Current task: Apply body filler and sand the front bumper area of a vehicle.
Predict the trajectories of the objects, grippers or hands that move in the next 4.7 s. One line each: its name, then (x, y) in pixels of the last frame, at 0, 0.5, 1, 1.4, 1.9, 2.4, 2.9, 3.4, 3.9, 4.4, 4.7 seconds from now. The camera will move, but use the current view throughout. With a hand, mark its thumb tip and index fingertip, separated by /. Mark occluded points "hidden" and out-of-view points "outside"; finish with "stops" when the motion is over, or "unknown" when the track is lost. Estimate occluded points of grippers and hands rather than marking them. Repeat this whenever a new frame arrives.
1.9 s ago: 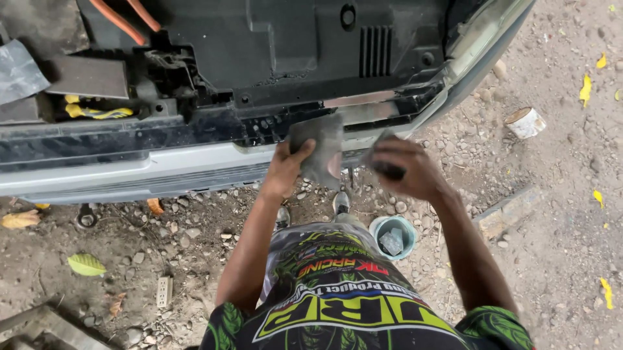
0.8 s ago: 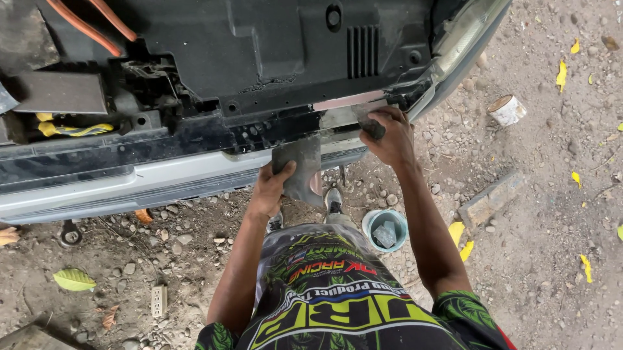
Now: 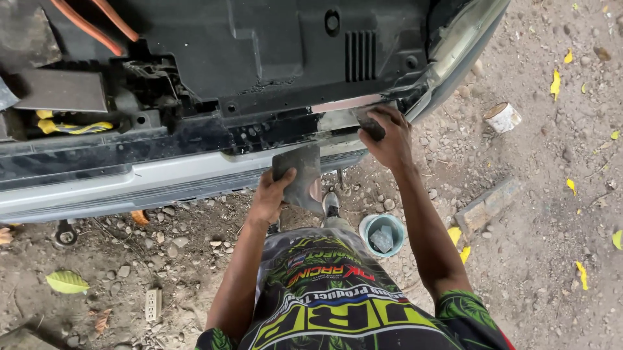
large metal putty scraper plate: (299, 176) (296, 176) (297, 176) (315, 159) (323, 161) (330, 164) (300, 156) (297, 172) stops
metal filler spreader with black grip: (372, 121) (370, 118) (370, 125) (360, 182) (379, 177) (370, 175) (381, 128) (378, 125) (372, 119) (372, 126) (372, 148)
left hand: (293, 170)/(297, 173) (290, 171)/(295, 170) (293, 170)/(297, 173) (310, 159)/(314, 157) (317, 153)/(321, 153) (325, 154)/(327, 152) (294, 151)/(293, 151) (292, 165)/(294, 164) stops
right hand: (362, 134)/(370, 115) (360, 130)/(370, 111) (360, 138)/(369, 119) (353, 199)/(353, 174) (375, 205)/(368, 183) (374, 207)/(360, 188) (372, 149)/(374, 127) (366, 139)/(371, 118) (362, 131)/(368, 113) (362, 139)/(367, 120) (364, 159)/(368, 139)

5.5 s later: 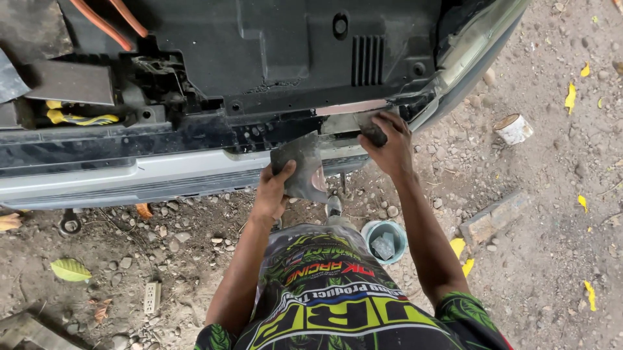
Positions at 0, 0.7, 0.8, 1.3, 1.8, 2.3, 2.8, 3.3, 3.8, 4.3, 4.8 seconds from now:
large metal putty scraper plate: (300, 167) (292, 168) (291, 168) (290, 171) (298, 170) (314, 170) (296, 159) (277, 171) (294, 161) (325, 173) (302, 168)
metal filler spreader with black grip: (373, 127) (356, 129) (355, 129) (353, 128) (362, 157) (371, 184) (365, 162) (353, 120) (345, 172) (377, 193) (406, 169)
left hand: (292, 162)/(294, 161) (284, 164)/(287, 163) (284, 165)/(288, 164) (283, 166)/(284, 167) (291, 165)/(292, 166) (307, 165)/(309, 163) (288, 154)/(292, 153) (270, 165)/(277, 164) (289, 158)/(293, 158) (320, 165)/(323, 162) (295, 167)/(298, 169)
right hand: (361, 139)/(374, 121) (344, 142)/(357, 124) (342, 142)/(356, 123) (342, 141)/(355, 122) (348, 170)/(359, 151) (370, 217)/(359, 195) (355, 188)/(349, 169) (344, 133)/(351, 115) (335, 183)/(337, 160) (378, 218)/(364, 196) (409, 193)/(402, 177)

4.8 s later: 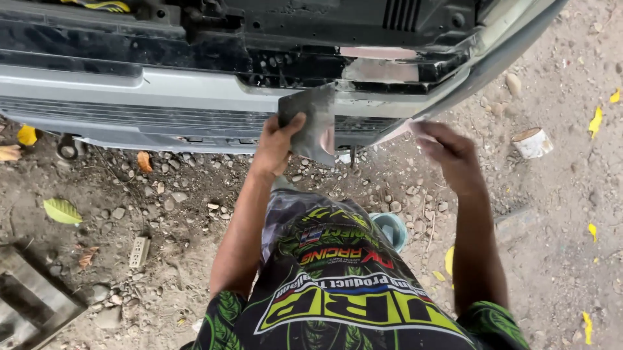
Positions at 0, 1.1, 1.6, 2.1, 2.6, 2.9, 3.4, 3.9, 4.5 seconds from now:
large metal putty scraper plate: (310, 122) (314, 137) (316, 137) (316, 141) (317, 129) (334, 114) (350, 129) (324, 113) (342, 127)
metal filler spreader with black grip: (421, 132) (399, 66) (395, 81) (396, 74) (388, 80) (370, 152) (389, 155) (420, 109) (414, 70)
left hand: (302, 118)/(305, 122) (310, 128)/(316, 130) (313, 128)/(316, 130) (313, 131)/(318, 134) (313, 123)/(317, 128) (328, 109)/(335, 106) (347, 119)/(354, 115) (322, 101)/(325, 102) (340, 118)/(343, 119)
right hand: (419, 160)/(414, 141) (404, 83)/(399, 61) (403, 99)/(395, 79) (398, 83)/(399, 64) (392, 108)/(385, 78) (370, 160)/(367, 144) (387, 178)/(381, 157) (419, 116)/(416, 101) (411, 85)/(410, 68)

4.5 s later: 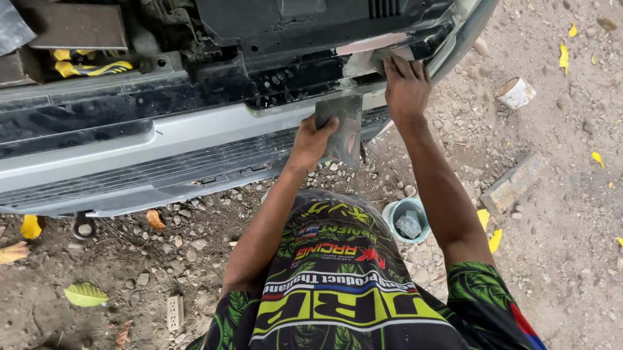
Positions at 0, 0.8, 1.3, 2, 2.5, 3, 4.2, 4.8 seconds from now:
large metal putty scraper plate: (340, 127) (336, 134) (335, 137) (334, 111) (349, 110) (315, 107) (318, 123) (316, 123)
metal filler spreader with black grip: (391, 59) (386, 60) (369, 67) (376, 133) (382, 121) (389, 69) (379, 58) (360, 63)
left hand: (336, 119)/(338, 120) (333, 124)/(335, 125) (333, 127)/(334, 127) (326, 107)/(331, 106) (346, 107)/(343, 106) (311, 101)/(310, 111) (314, 115)/(317, 117) (313, 115)/(317, 118)
right hand: (392, 73)/(387, 58) (384, 74)/(381, 56) (375, 82)/(368, 65) (378, 140)/(379, 135) (387, 138)/(378, 124) (407, 79)/(402, 67) (380, 76)/(374, 61) (364, 78)/(358, 63)

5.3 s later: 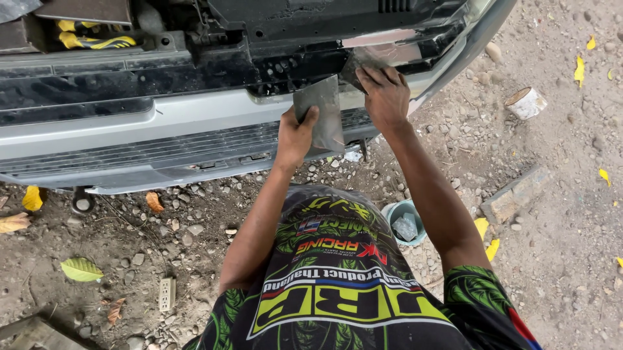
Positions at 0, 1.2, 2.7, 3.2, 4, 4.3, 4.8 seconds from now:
large metal putty scraper plate: (319, 114) (311, 117) (324, 116) (332, 116) (318, 120) (313, 111) (312, 117)
metal filler spreader with black grip: (361, 70) (388, 81) (366, 129) (397, 127) (386, 133) (379, 138) (382, 69)
left hand: (315, 108)/(319, 113) (303, 111)/(306, 113) (317, 112)/(322, 111) (327, 118)/(330, 126) (311, 120)/(316, 117) (309, 113)/(312, 117) (310, 116)/(311, 125)
right hand: (371, 87)/(359, 69) (400, 94)/(390, 81) (368, 135)/(368, 126) (401, 134)/(391, 112) (380, 149)/(374, 134) (378, 151)/(370, 140) (394, 80)/(386, 66)

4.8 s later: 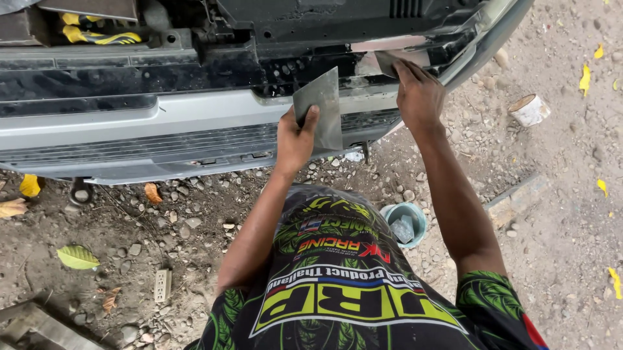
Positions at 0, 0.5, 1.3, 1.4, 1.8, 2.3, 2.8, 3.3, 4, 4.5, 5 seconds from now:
large metal putty scraper plate: (318, 110) (318, 113) (319, 116) (318, 115) (319, 116) (329, 108) (313, 95) (311, 109) stops
metal filler spreader with black grip: (392, 64) (377, 71) (384, 68) (382, 71) (378, 86) (386, 134) (390, 120) (387, 61) (375, 82) (392, 65) (377, 82)
left hand: (316, 109)/(317, 118) (315, 111)/(317, 116) (316, 114)/(318, 121) (316, 114)/(319, 121) (315, 113)/(317, 118) (316, 104)/(321, 105) (309, 99)/(309, 108) (307, 107)/(309, 113) (308, 110)/(311, 115) (309, 111)/(311, 117) (311, 112)/(314, 120)
right hand: (404, 76)/(396, 62) (383, 87)/(374, 71) (387, 82)/(381, 67) (386, 85)/(378, 69) (391, 108)/(377, 87) (382, 149)/(376, 132) (391, 123)/(382, 113) (403, 72)/(390, 54) (386, 92)/(372, 80) (399, 79)/(389, 59) (385, 95)/(372, 81)

